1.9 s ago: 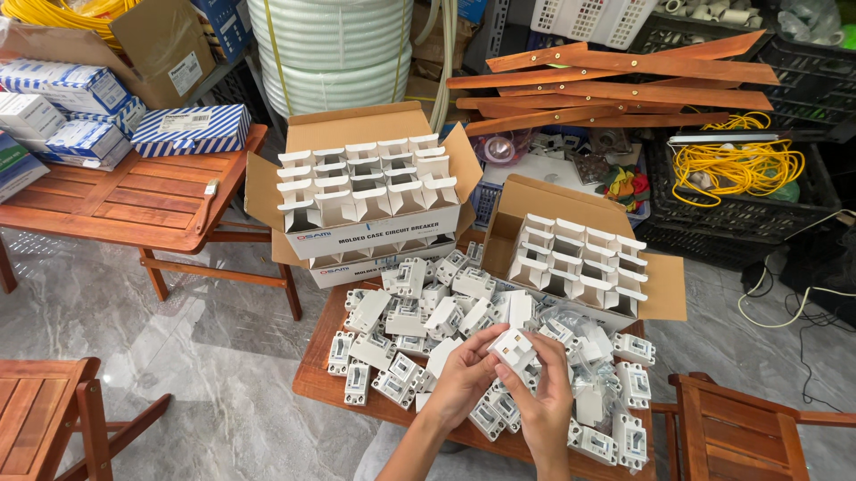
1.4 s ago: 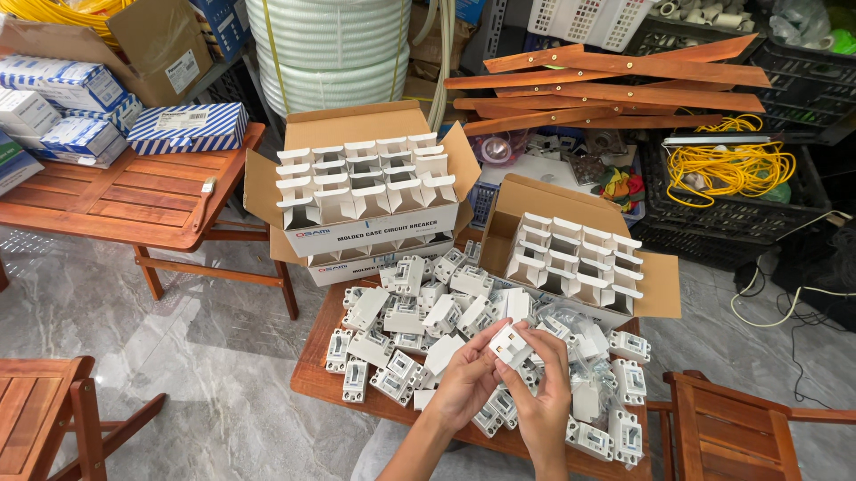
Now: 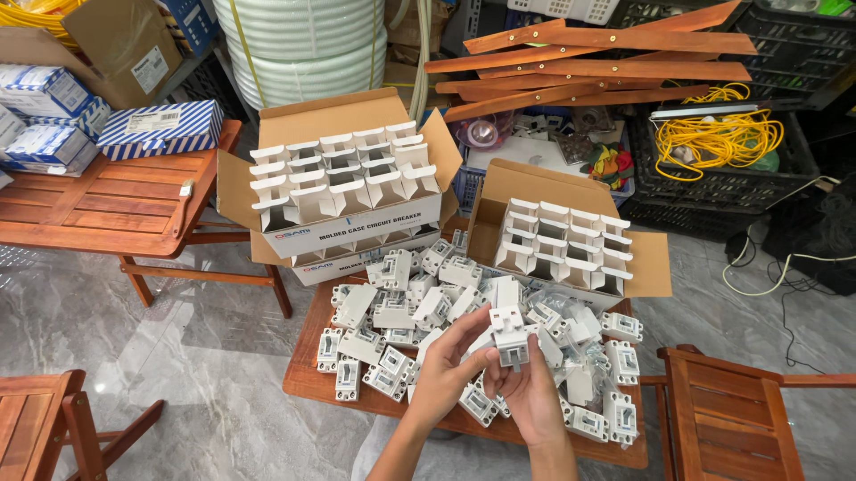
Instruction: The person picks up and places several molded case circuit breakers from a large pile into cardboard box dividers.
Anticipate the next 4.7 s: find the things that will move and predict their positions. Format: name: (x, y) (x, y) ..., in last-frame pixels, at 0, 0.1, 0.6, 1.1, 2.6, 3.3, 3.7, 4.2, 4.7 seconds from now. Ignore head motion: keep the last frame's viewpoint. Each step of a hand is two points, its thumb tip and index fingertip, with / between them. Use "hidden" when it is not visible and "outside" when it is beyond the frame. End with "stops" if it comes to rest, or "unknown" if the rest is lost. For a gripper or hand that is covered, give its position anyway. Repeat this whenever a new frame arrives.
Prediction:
white circuit breaker: (508, 337) (508, 340) (505, 345) (494, 339) (499, 329) (497, 336) (499, 337) (495, 342) (483, 345)
left hand: (493, 350)/(489, 307) (496, 349)/(494, 305) (494, 351)/(491, 304) (483, 341)/(478, 302) (484, 349)/(491, 317) (490, 355)/(479, 307) (500, 368)/(486, 314) (488, 358)/(487, 315) (467, 336)/(486, 308)
right hand: (532, 337)/(495, 343) (530, 338)/(486, 342) (527, 343)/(480, 340) (513, 354)/(480, 348) (488, 359)/(499, 329) (518, 348)/(508, 325) (518, 349)/(499, 337) (518, 352)/(503, 351) (481, 367)/(494, 330)

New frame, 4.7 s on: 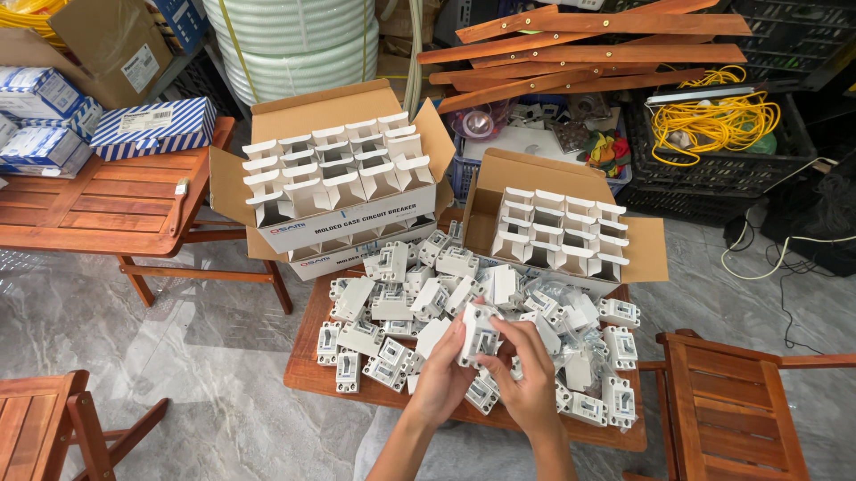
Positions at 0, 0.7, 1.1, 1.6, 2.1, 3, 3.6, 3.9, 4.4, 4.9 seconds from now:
white circuit breaker: (480, 335) (478, 334) (478, 333) (482, 334) (523, 346) (564, 371) (547, 362) (459, 368) (483, 349) (467, 351)
small white cardboard box: (518, 199) (518, 199) (518, 199) (518, 199) (518, 199) (508, 184) (451, 337) (451, 352) (457, 365) (455, 367)
left hand: (464, 327)/(482, 299) (462, 321)/(481, 298) (461, 321)/(480, 299) (468, 325)/(482, 299) (505, 312)/(517, 297) (506, 183)/(517, 190) (470, 354)/(443, 308) (481, 388)/(462, 344) (485, 378)/(460, 342) (481, 383)/(455, 339)
right hand: (479, 357)/(491, 321) (478, 359)/(480, 329) (476, 356)/(479, 329) (482, 360)/(496, 321) (526, 352)/(532, 320) (572, 371)/(581, 342) (555, 372)/(566, 331) (465, 386)/(478, 346) (481, 367)/(499, 332) (462, 371)/(474, 341)

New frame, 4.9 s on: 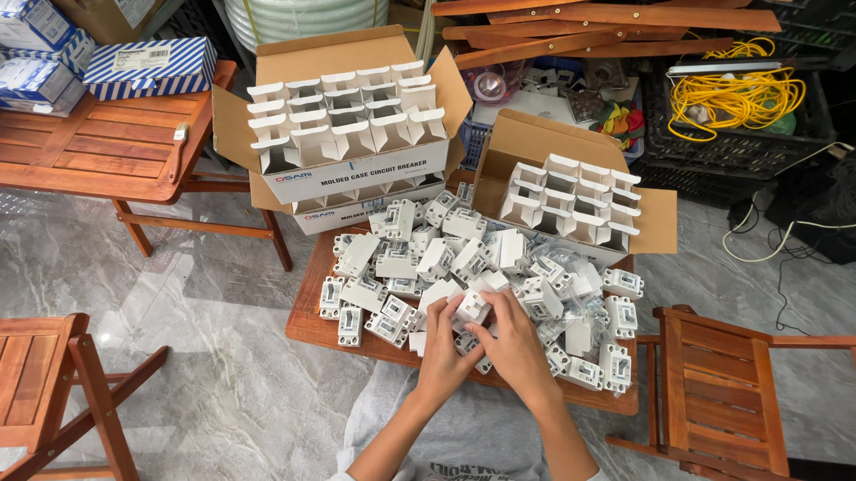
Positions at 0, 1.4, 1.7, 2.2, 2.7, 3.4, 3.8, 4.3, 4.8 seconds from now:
small clear bag of screws: hidden hidden hidden hidden hidden (537, 258) (551, 254) (494, 311) hidden
left hand: (485, 339)/(462, 296) (470, 333)/(456, 302) (465, 336)/(458, 301) (458, 340)/(462, 312) (483, 338)/(461, 312) (485, 337)/(462, 315) (483, 336)/(460, 313) (477, 337)/(459, 313) (473, 339)/(456, 309)
right hand: (468, 327)/(481, 298) (462, 324)/(471, 294) (463, 335)/(472, 298) (462, 341)/(483, 339) (495, 305)/(497, 301) (533, 250)/(535, 247) (562, 245)/(549, 244) (484, 332)/(474, 318) (485, 334)/(476, 311)

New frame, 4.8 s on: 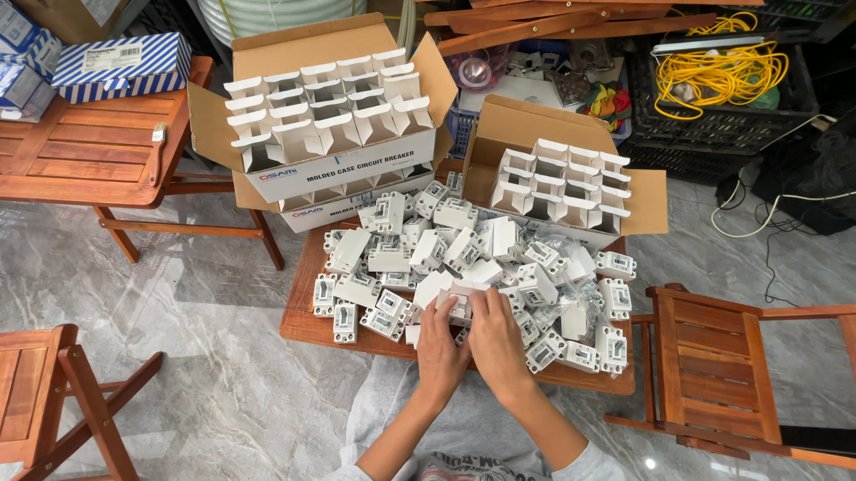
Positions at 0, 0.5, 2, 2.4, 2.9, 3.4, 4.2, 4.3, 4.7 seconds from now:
small white cardboard box: (461, 305) (466, 308) (465, 308) (471, 322) (481, 333) (504, 262) (505, 133) (502, 139) (494, 156)
left hand: (470, 329)/(452, 300) (473, 328)/(439, 299) (459, 319)/(447, 294) (474, 323)/(461, 289) (475, 321)/(471, 308) (490, 281)/(474, 248) (522, 234)/(495, 205) stops
right hand: (482, 323)/(472, 300) (478, 311)/(484, 314) (457, 324)/(455, 302) (476, 312)/(467, 304) (483, 326)/(472, 315) (507, 280)/(503, 247) (506, 139)/(512, 115) (502, 146)/(506, 122) (501, 161)/(506, 145)

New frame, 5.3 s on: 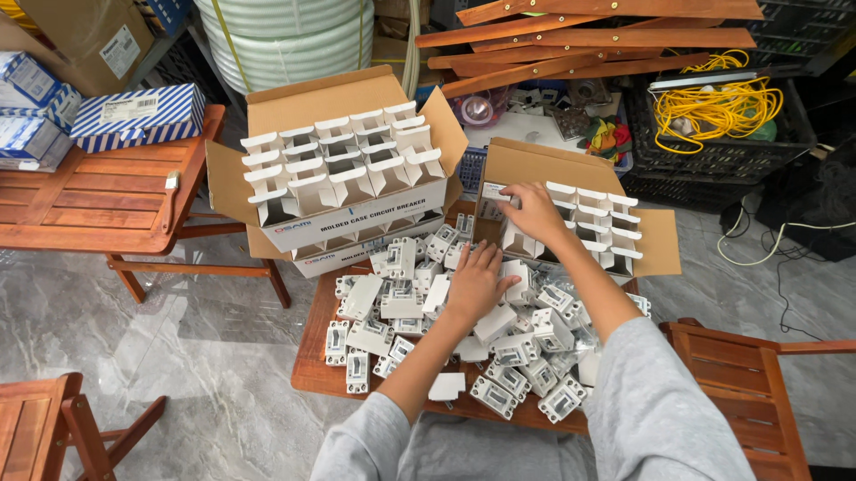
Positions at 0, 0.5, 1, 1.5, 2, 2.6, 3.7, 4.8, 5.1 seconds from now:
white circuit breaker: (447, 387) (447, 387) (441, 390) (487, 324) (498, 339) (505, 344) (497, 343) (499, 335) (497, 336)
left hand: (520, 278)/(500, 252) (451, 314)/(452, 297) (417, 404)/(422, 395) (483, 336)/(482, 289) (477, 320)/(512, 309) (487, 327)/(518, 315) (479, 322)/(514, 312) stops
right hand: (500, 205)/(501, 194) (516, 314)/(510, 303) (445, 407)/(444, 373) (505, 347)/(494, 318) (506, 370)/(517, 324) (516, 366)/(518, 334) (504, 374)/(504, 340) (517, 367)/(517, 331) (517, 366)/(517, 330)

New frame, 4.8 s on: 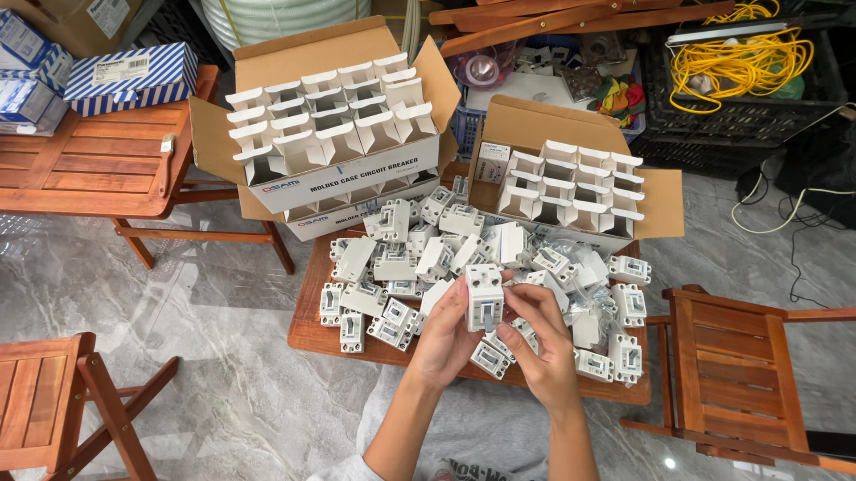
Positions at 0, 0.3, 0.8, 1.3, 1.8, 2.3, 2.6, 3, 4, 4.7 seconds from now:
white circuit breaker: (484, 297) (483, 297) (485, 296) (482, 299) (489, 301) (486, 286) (511, 284) (525, 284) (510, 287) (518, 288)
left hand: (472, 285)/(499, 271) (468, 286)/(495, 273) (465, 285)/(489, 268) (463, 283)/(499, 275) (467, 283)/(488, 278) (487, 275)/(477, 261) (495, 280)/(496, 249) (503, 293)/(510, 266) (492, 293)/(493, 264) (501, 300)/(501, 265)
right hand: (501, 327)/(502, 292) (501, 326)/(502, 292) (504, 324)/(503, 290) (504, 327)/(501, 292) (512, 323)/(503, 286) (498, 314)/(509, 272) (520, 310)/(532, 274) (534, 312)/(551, 278) (520, 315)/(531, 282) (536, 311)/(540, 280)

